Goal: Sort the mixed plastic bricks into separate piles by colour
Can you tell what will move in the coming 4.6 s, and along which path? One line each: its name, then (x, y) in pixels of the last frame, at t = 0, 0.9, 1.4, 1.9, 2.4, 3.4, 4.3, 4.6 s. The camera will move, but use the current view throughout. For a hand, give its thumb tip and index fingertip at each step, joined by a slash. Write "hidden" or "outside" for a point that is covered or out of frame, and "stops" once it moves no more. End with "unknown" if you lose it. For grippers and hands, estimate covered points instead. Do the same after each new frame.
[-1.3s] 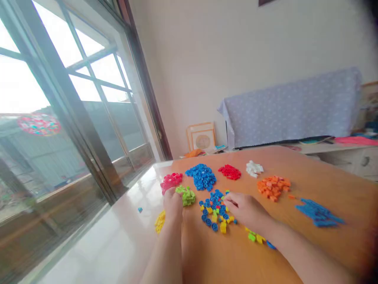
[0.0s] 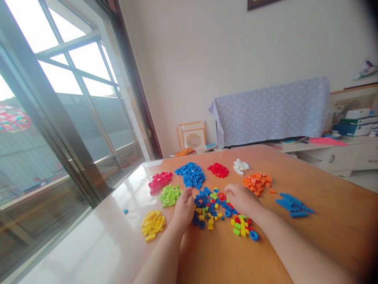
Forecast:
left hand: (194, 197)/(194, 190) (197, 198)/(199, 194) (198, 198)/(200, 193) (202, 199)/(203, 195) (200, 197)/(201, 193) (203, 198)/(204, 195) (211, 206)/(214, 201) (211, 199)/(211, 194)
right hand: (231, 194)/(226, 193) (239, 197)/(239, 203) (234, 197)/(230, 198) (235, 207)/(230, 205) (235, 207)/(231, 205) (229, 200)/(226, 201) (215, 201)/(214, 198) (214, 198)/(215, 198)

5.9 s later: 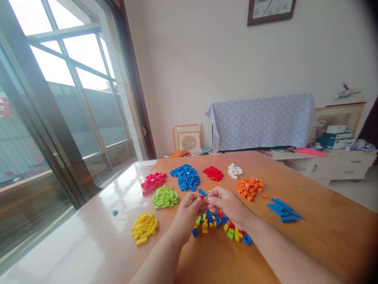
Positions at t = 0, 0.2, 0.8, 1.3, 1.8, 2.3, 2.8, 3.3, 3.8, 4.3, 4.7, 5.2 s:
small red brick: (203, 197) (205, 199) (204, 199) (203, 202) (205, 201) (205, 198) (202, 196) (221, 181) hidden hidden hidden hidden
small blue brick: hidden hidden hidden hidden hidden hidden (199, 197) (184, 190) hidden hidden hidden hidden
left hand: (205, 198)/(204, 202) (203, 197)/(203, 203) (206, 201)/(206, 203) (205, 202)/(206, 206) (206, 201)/(207, 203) (207, 201)/(208, 199) (201, 202)/(204, 197) (186, 191)/(185, 188) (184, 191)/(184, 188) (186, 191)/(186, 189) (187, 193)/(186, 190) (189, 196)/(190, 193)
right hand: (209, 199)/(210, 199) (209, 198)/(209, 199) (207, 201)/(209, 202) (207, 203)/(208, 205) (209, 197)/(208, 200) (207, 199)/(208, 202) (201, 198)/(203, 202) (220, 179)/(222, 180) (218, 173)/(220, 172) (224, 188)/(222, 186) (213, 200)/(209, 199) (214, 204)/(210, 203)

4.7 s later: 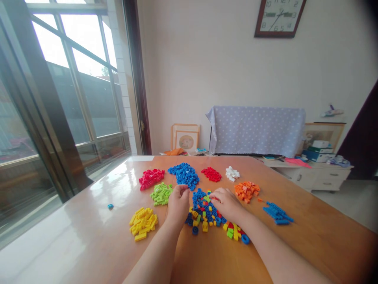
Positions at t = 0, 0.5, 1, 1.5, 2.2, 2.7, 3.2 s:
small lime green brick: (207, 199) (207, 199) (208, 198) (204, 201) (171, 190) hidden hidden
left hand: (189, 191)/(189, 188) (191, 194)/(192, 191) (193, 195)/(194, 194) (204, 208)/(208, 202) (170, 201)/(173, 199) (178, 203)/(180, 203) (182, 209)/(186, 205)
right hand: (214, 199)/(210, 198) (214, 203)/(210, 202) (217, 204)/(213, 205) (208, 200)/(210, 200) (216, 193)/(215, 194) stops

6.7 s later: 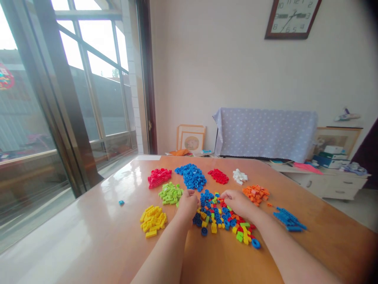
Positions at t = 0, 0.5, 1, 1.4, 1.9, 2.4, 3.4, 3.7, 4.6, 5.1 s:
pile of mixed-colour plastic bricks: (221, 215) (221, 215) (221, 215) (221, 215) (221, 215) (221, 215) (221, 215) (221, 215) (226, 218) (229, 218)
small lime green brick: hidden hidden hidden hidden hidden (218, 200) (168, 186) hidden hidden hidden
left hand: (198, 196)/(196, 193) (200, 197)/(197, 193) (201, 197)/(198, 193) (202, 198)/(198, 193) (202, 203)/(203, 196) (207, 201)/(208, 196) (177, 187)/(172, 185) (186, 189)/(184, 186) (215, 219)/(215, 206) (220, 214)/(219, 207)
right hand: (226, 201)/(221, 199) (219, 203)/(218, 204) (238, 204)/(235, 203) (230, 204)/(227, 205) (226, 207)/(229, 209) (222, 202)/(223, 207) (218, 201)/(217, 203) (221, 198)/(219, 200) (229, 218)/(227, 209) (241, 217)/(244, 217)

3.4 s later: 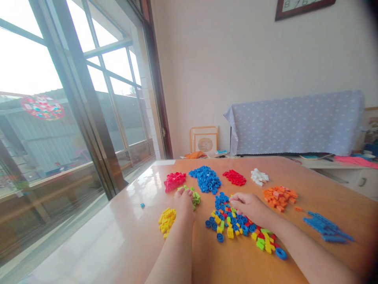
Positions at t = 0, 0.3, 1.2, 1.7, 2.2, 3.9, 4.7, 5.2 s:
pile of mixed-colour plastic bricks: (235, 222) (235, 222) (244, 222) (247, 221) (250, 221) (232, 217) (258, 216) (258, 216)
left hand: (190, 190)/(185, 188) (198, 191)/(196, 188) (231, 223)/(230, 209) (234, 218)/(234, 209) (249, 238)/(241, 209) (207, 191)/(211, 191) (227, 196)/(225, 200) (232, 206)/(230, 203)
right hand: (232, 203)/(232, 206) (235, 200)/(233, 202) (246, 222)/(245, 213) (260, 221)/(263, 221) (249, 211)/(251, 211) (247, 188)/(244, 188) (263, 220)/(260, 217) (256, 214)/(255, 214)

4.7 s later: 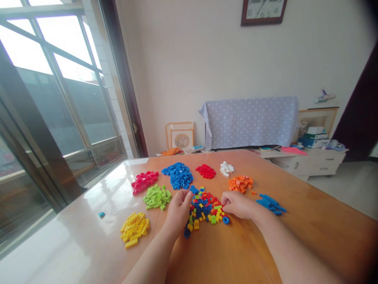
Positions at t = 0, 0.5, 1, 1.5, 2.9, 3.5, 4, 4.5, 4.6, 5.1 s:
small red brick: hidden hidden (205, 201) (203, 199) (200, 200) stops
left hand: (194, 192)/(193, 196) (198, 201)/(198, 199) (205, 208)/(208, 201) (204, 204)/(208, 206) (201, 203)/(203, 209) (200, 202)/(202, 209) (199, 203)/(202, 210) (199, 201)/(202, 205) stops
right hand: (226, 210)/(224, 207) (220, 205)/(220, 205) (207, 202)/(208, 205) (205, 203)/(205, 204) (203, 198)/(204, 202) (201, 197)/(204, 201) (201, 198)/(203, 202) (203, 195)/(202, 200) stops

